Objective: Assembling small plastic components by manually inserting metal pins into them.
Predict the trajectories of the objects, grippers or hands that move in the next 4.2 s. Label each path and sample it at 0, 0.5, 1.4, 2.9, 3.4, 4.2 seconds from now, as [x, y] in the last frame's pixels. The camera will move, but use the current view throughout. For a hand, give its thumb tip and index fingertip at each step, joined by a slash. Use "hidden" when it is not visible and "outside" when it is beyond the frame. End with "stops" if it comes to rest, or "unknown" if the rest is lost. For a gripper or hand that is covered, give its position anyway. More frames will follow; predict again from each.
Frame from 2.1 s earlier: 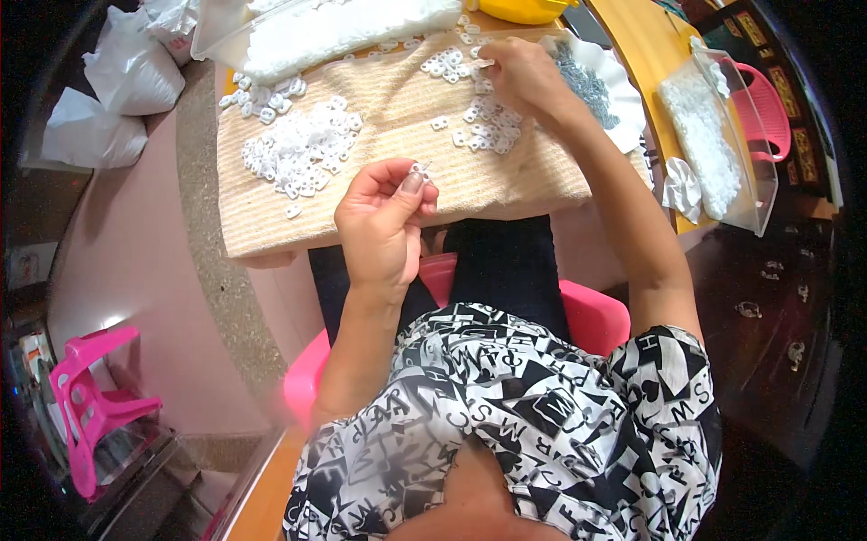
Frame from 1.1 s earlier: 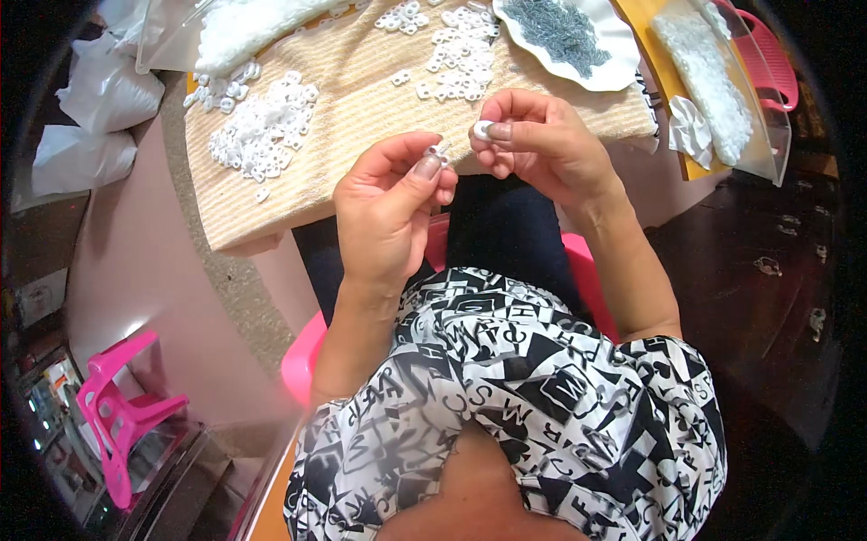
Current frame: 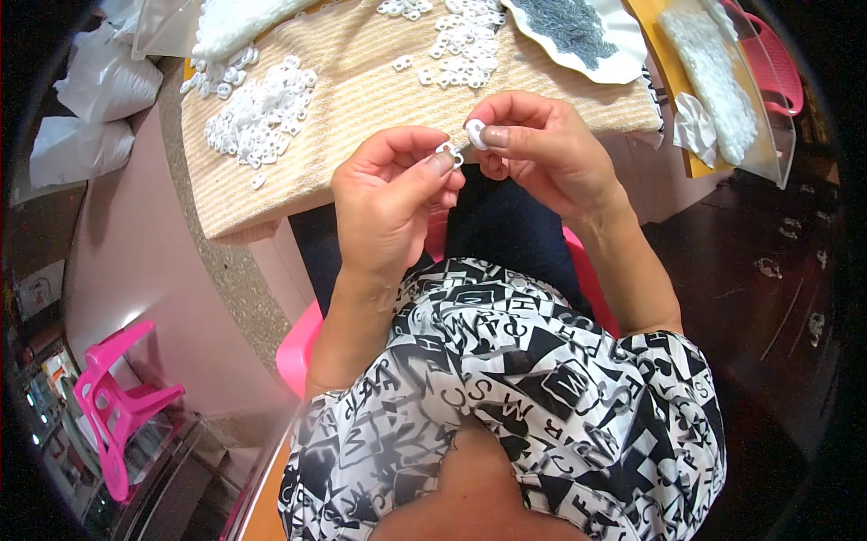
small white plastic insert with metal pin: [450, 154] [451, 154] [456, 157] [466, 183] [462, 167] outside
rounded white plastic shell: [475, 133] [480, 124] [470, 144] [471, 178] [465, 163] outside
left hand: [441, 157]/[441, 136] [441, 158]/[441, 137] [446, 161]/[446, 140] [476, 193]/[471, 153] [467, 180]/[464, 139] [410, 145]/[416, 126]
right hand: [492, 135]/[472, 122] [497, 131]/[468, 106] [489, 145]/[470, 132] [480, 174]/[487, 170] [472, 171]/[475, 165] outside

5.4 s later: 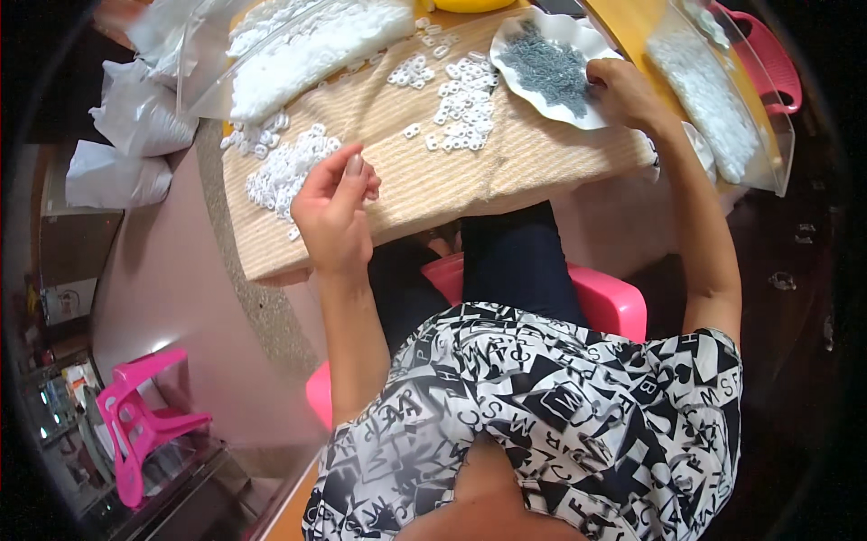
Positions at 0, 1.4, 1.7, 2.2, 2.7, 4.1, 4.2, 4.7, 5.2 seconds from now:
small white plastic insert: hidden [415, 136] [437, 193] [443, 203] [444, 204] [444, 207] [444, 207] [382, 185] [373, 185]
small metal pin: hidden hidden [457, 180] [448, 195] [447, 200] [445, 206] [445, 205] [385, 181] [376, 180]
left hand: [357, 162]/[359, 146] [405, 140]/[408, 124] [427, 195]/[430, 176] [436, 207]/[438, 191] [442, 205]/[441, 194] [440, 210]/[441, 200] [439, 209]/[441, 200] [380, 190]/[377, 177] [369, 190]/[365, 176]
right hand: [594, 87]/[597, 82] [488, 127]/[482, 136] [465, 169]/[457, 177] [459, 185]/[452, 196] [456, 193]/[452, 200] [454, 198]/[451, 205] [453, 198]/[450, 205] [441, 120]/[432, 113] [405, 94]/[400, 88]

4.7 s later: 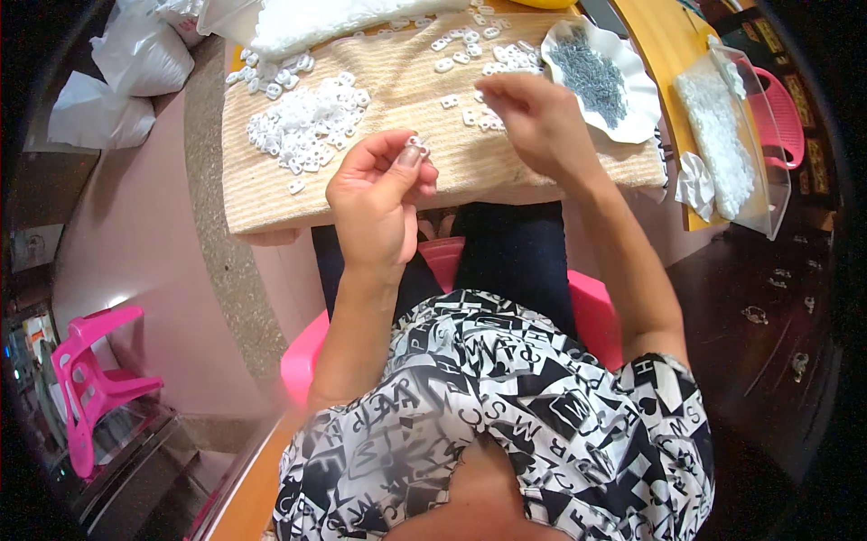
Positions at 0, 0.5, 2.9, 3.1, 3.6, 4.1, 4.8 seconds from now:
small white plastic insert: [417, 146] [409, 143] [486, 190] [490, 194] [494, 189] [500, 217] [486, 191]
small metal pin: [423, 142] [414, 139] [491, 185] hidden hidden hidden hidden
rounded white plastic shell: hidden [442, 54] [504, 179] [501, 183] [506, 177] [507, 212] [489, 189]
left hand: [415, 150]/[413, 136] [403, 147]/[401, 132] [481, 193]/[478, 175] [483, 195]/[482, 175] [492, 192]/[493, 173] [502, 227]/[507, 191] [473, 205]/[493, 169]
right hand: [489, 95]/[480, 87] [450, 62]/[445, 56] [514, 186]/[505, 173] [513, 189]/[501, 179] [519, 184]/[505, 174] [514, 211]/[514, 201] [509, 194]/[495, 183]

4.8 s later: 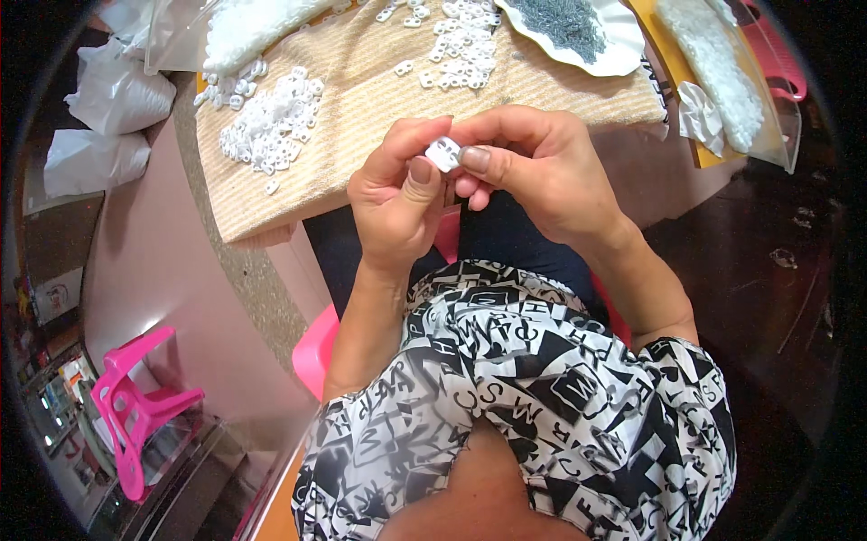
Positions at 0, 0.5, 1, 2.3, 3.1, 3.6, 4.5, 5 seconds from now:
small white plastic insert: [442, 156] [468, 94] [429, 153] hidden hidden hidden hidden hidden
rounded white plastic shell: [444, 153] [472, 91] [432, 151] hidden hidden hidden hidden hidden
left hand: [427, 173]/[447, 130] [401, 146]/[417, 113] [409, 157]/[423, 124] [409, 135]/[399, 111] [382, 30]/[382, 19] [380, 13]/[382, 8] [435, 133]/[431, 124] [454, 143]/[452, 131]
right hand: [468, 154]/[452, 145] [491, 100]/[477, 88] [451, 148]/[438, 138] [620, 17]/[612, 6] [606, 22]/[596, 14] [612, 21]/[608, 21] [488, 120]/[477, 122] [491, 120]/[479, 124]

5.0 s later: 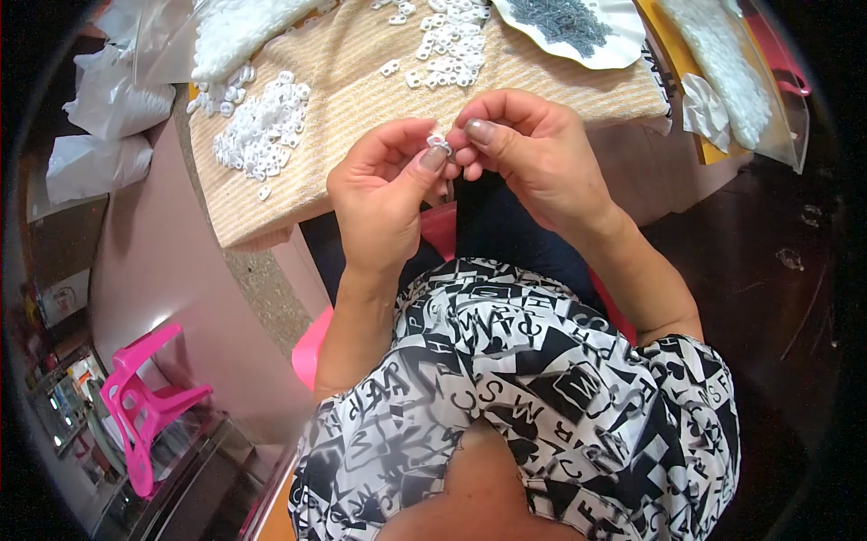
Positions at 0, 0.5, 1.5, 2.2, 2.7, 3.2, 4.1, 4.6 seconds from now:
small white plastic insert: [439, 143] [445, 146] [452, 158] [431, 137] [350, 117] [362, 120] [388, 129] [412, 138]
small metal pin: [462, 127] [460, 133] [456, 154] [438, 131] [356, 113] [368, 116] [396, 124] [420, 131]
rounded white plastic shell: hidden hidden hidden hidden hidden hidden [435, 109] [436, 143]
left hand: [437, 146]/[435, 134] [438, 153]/[437, 133] [449, 163]/[452, 149] [428, 143]/[425, 126] [349, 127]/[345, 108] unknown
right hand: [474, 121]/[462, 125] [471, 127]/[462, 132] [463, 150]/[464, 157] [478, 118]/[466, 118] [484, 48]/[477, 39] outside [448, 108]/[434, 96] [450, 148]/[436, 134]

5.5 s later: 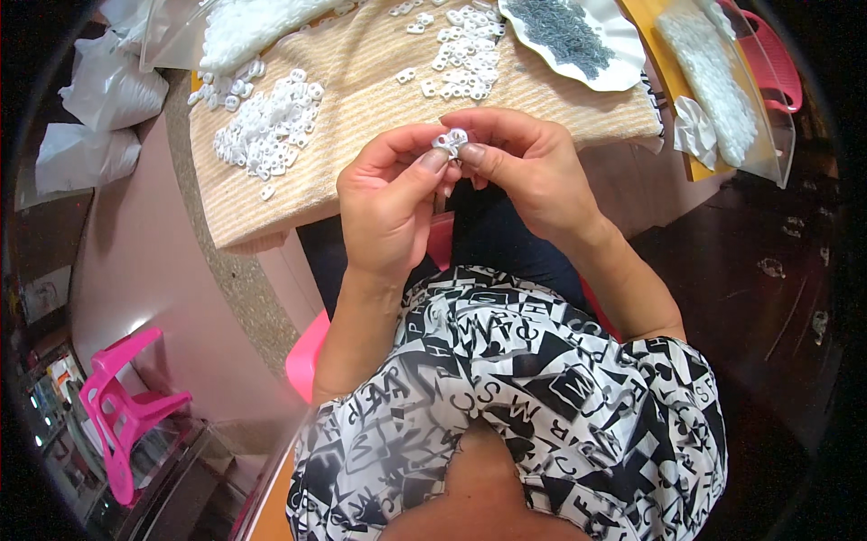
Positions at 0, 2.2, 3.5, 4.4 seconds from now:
small white plastic insert: [444, 145] [456, 167] [461, 188] outside
rounded white plastic shell: [458, 139] [466, 153] [465, 186] outside
left hand: [438, 155]/[439, 127] [451, 171]/[453, 136] [467, 206]/[466, 175] [430, 147]/[434, 126]
right hand: [467, 145]/[448, 127] [480, 154]/[470, 147] [471, 190]/[477, 193] outside

